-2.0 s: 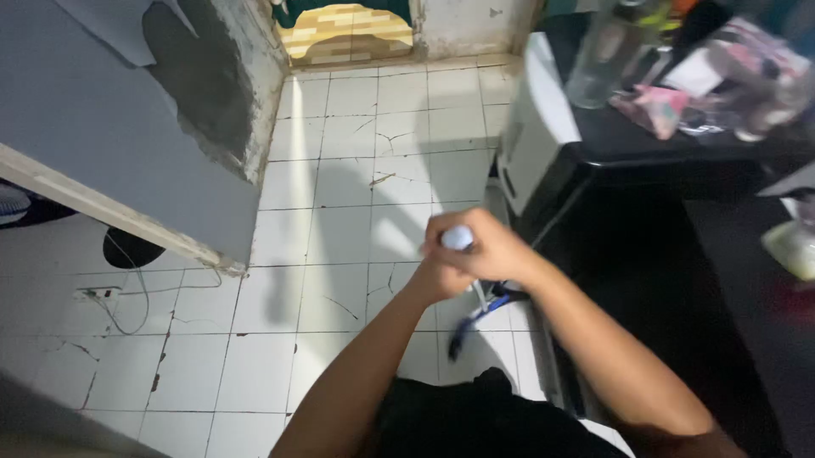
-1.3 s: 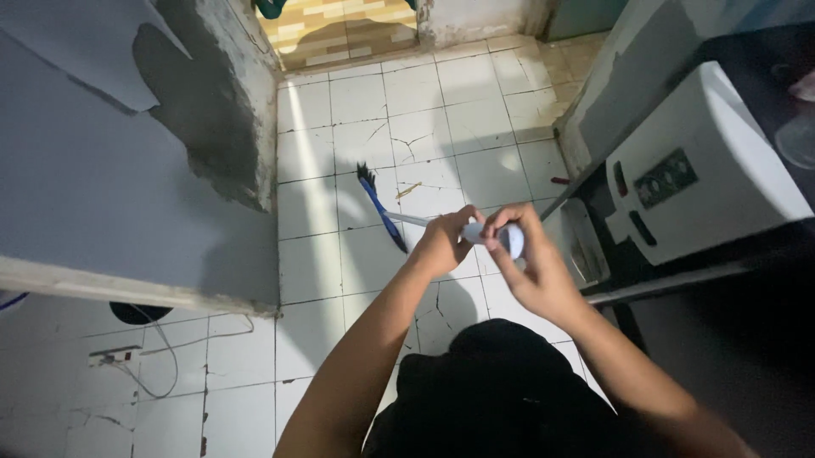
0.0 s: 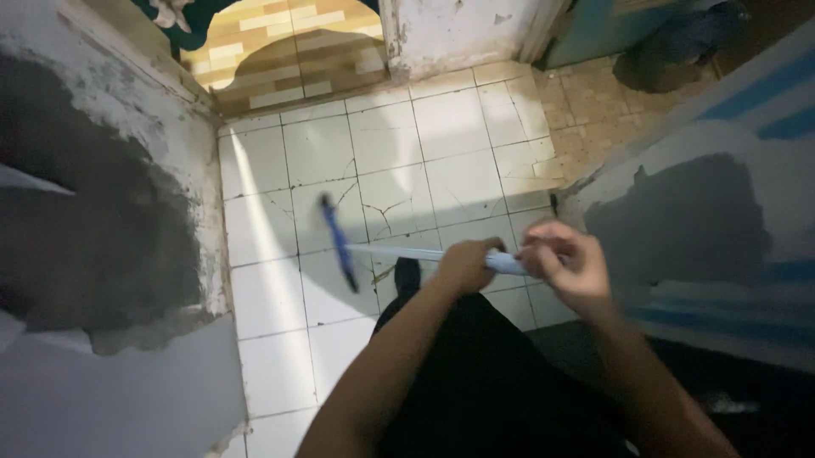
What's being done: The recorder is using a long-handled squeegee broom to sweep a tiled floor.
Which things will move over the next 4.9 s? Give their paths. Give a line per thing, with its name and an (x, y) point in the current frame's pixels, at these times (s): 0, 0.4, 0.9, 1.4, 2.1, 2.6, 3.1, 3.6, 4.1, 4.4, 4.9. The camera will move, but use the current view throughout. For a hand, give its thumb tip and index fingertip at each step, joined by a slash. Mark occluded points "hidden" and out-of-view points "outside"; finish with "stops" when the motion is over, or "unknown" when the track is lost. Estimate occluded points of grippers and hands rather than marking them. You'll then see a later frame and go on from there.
blue broom with long white handle: (401, 252) (391, 224) (451, 197) (512, 216) (530, 194) (401, 163) (433, 138) (442, 121) (452, 137) (469, 101) (457, 81)
left hand: (496, 268)/(503, 253) (466, 257)/(476, 244) (519, 250)/(522, 247) (604, 258)/(611, 252) (624, 247)/(635, 245) (480, 204)/(489, 199) (504, 163)/(507, 144) (513, 137)/(506, 125) (519, 143)/(512, 134) (541, 89)/(536, 79) (524, 69)/(515, 63)
right hand: (535, 247)/(524, 244) (488, 230)/(485, 231) (565, 219)/(560, 222) (674, 286)/(689, 291) unknown

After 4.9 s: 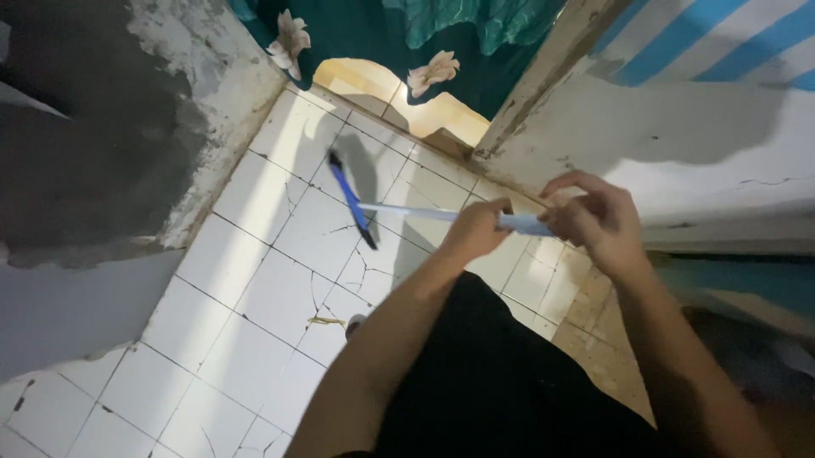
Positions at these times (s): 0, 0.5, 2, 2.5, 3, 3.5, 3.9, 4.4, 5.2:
blue broom with long white handle: (420, 212) (406, 211) (367, 216) (386, 211) (404, 198) (400, 195) (369, 237) (352, 245) (306, 282)
left hand: (505, 231)/(501, 218) (480, 228)/(478, 215) (451, 228)/(451, 221) (480, 212)/(474, 207) (482, 206)/(484, 195) (480, 194)/(483, 186) (448, 220)/(446, 218) (431, 227)/(428, 220) (399, 246)/(395, 240)
right hand: (548, 207)/(534, 197) (523, 195)/(510, 194) (490, 180)/(483, 177) (513, 168)/(505, 163) (520, 161)/(513, 152) (494, 151)/(491, 142) (460, 182)/(455, 175) (431, 187)/(428, 183) (384, 208)/(381, 206)

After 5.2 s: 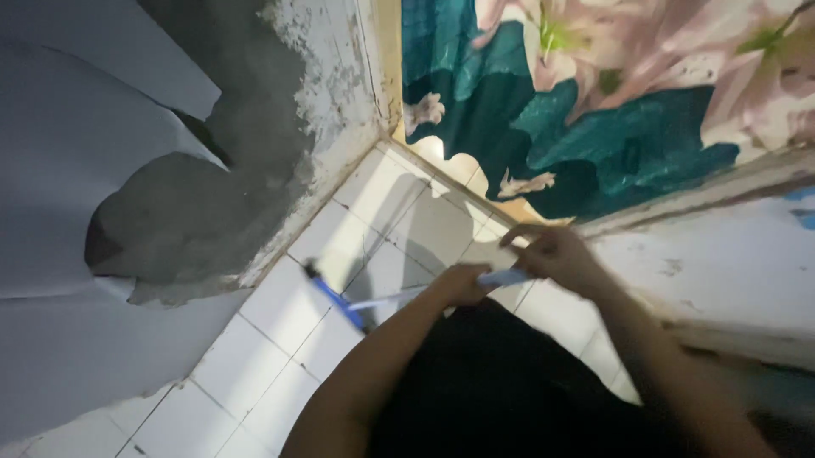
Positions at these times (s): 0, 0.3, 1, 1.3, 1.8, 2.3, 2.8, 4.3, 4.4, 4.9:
blue broom with long white handle: (401, 295) (397, 299) (484, 236) (523, 195) (511, 208) (429, 274) (414, 304) (408, 322) (409, 321) (388, 346)
left hand: (490, 287)/(486, 280) (476, 282)/(477, 269) (549, 217)/(552, 200) (587, 191)/(589, 175) (582, 200)/(581, 184) (507, 243)/(498, 232) (490, 272)/(484, 259) (477, 277)/(472, 267) (481, 275)/(472, 262) (461, 292)/(455, 283)
right hand: (507, 250)/(502, 247) (500, 249)/(496, 245) (590, 170)/(581, 167) (618, 145)/(609, 140) (635, 155)/(621, 147) (540, 208)/(529, 202) (516, 230)/(510, 230) (489, 242)/(488, 244) (491, 236)/(484, 238) (477, 263)/(473, 264)

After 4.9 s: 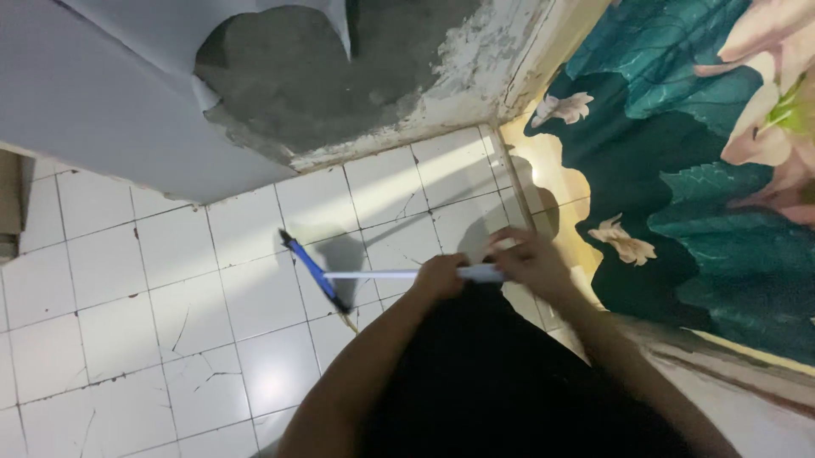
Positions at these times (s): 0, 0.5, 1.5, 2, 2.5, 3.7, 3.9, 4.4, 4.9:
blue broom with long white handle: (379, 275) (383, 274) (384, 277) (422, 272) (452, 248) (491, 249) (430, 269) (438, 267) (410, 285)
left hand: (469, 274)/(469, 263) (464, 281)/(467, 270) (467, 288)/(471, 275) (516, 283)/(515, 269) (534, 263)/(536, 249) (577, 258)/(574, 244) (520, 274)/(524, 261) (523, 281)/(514, 274) (490, 290)/(484, 284)
right hand: (499, 252)/(495, 251) (495, 262)/(490, 256) (493, 269)/(491, 266) (553, 259)/(545, 253) (576, 241)/(567, 232) (621, 209)/(613, 205) (565, 236)/(557, 235) (570, 247)/(563, 243) (524, 262)/(519, 260)

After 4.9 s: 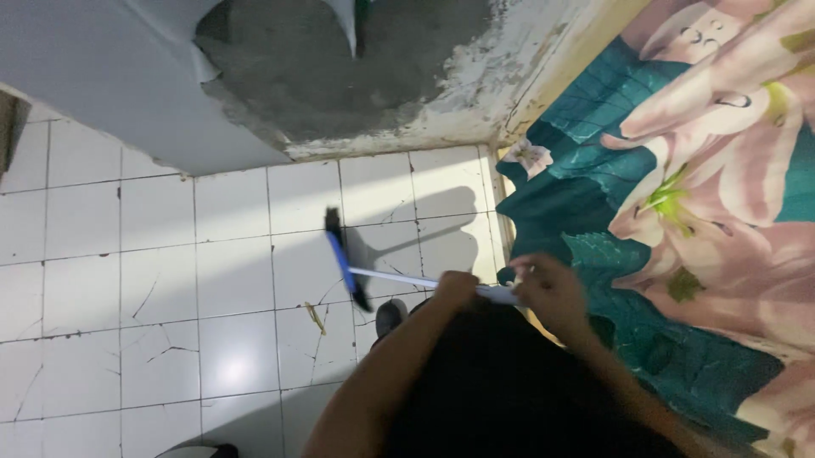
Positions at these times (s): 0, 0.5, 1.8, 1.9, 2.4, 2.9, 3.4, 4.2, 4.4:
blue broom with long white handle: (401, 279) (361, 295) (324, 301) (352, 293) (370, 280) (435, 256) (448, 214) (407, 215) (330, 222)
left hand: (478, 297)/(473, 290) (443, 312)/(434, 311) (410, 306)/(412, 301) (441, 304)/(435, 301) (458, 296)/(456, 288) (530, 278)/(524, 264) (526, 248)/(521, 238) (496, 235)/(486, 236) (412, 240)/(409, 238)
right hand: (519, 271)/(513, 269) (469, 294)/(463, 286) (428, 289)/(423, 287) (463, 276)/(456, 272) (500, 268)/(498, 273) (577, 236)/(568, 235) (591, 209)/(587, 206) (535, 193)/(531, 196) (431, 200)/(429, 202)

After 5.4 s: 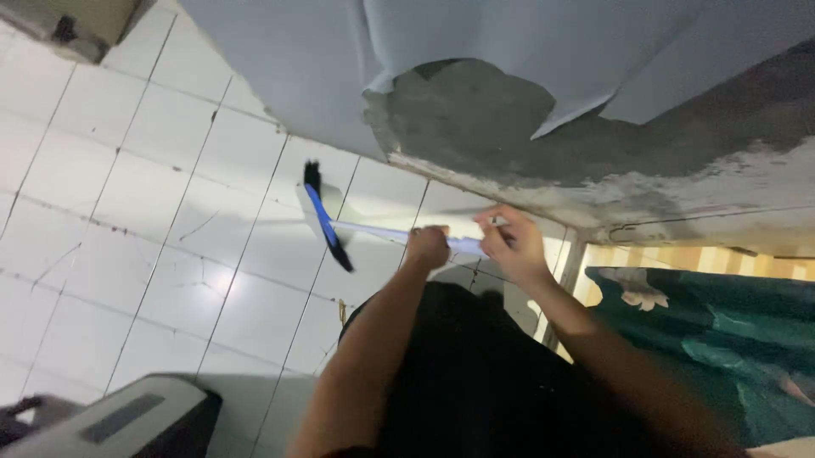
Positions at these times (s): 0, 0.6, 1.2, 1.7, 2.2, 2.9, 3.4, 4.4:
blue broom with long white handle: (379, 232) (350, 241) (413, 219) (420, 216) (392, 223) (451, 225) (425, 241) (444, 239)
left hand: (446, 245)/(445, 243) (422, 240)/(421, 235) (489, 215)/(483, 209) (491, 207)/(491, 204) (468, 215)/(463, 217) (529, 218)/(523, 214) (497, 227)/(494, 228) (529, 222)/(524, 218)
right hand: (486, 223)/(480, 221) (452, 227)/(446, 226) (536, 185)/(526, 182) (550, 174)/(542, 171) (519, 187)/(511, 186) (585, 183)/(575, 180) (549, 199)/(539, 199) (587, 183)/(581, 184)

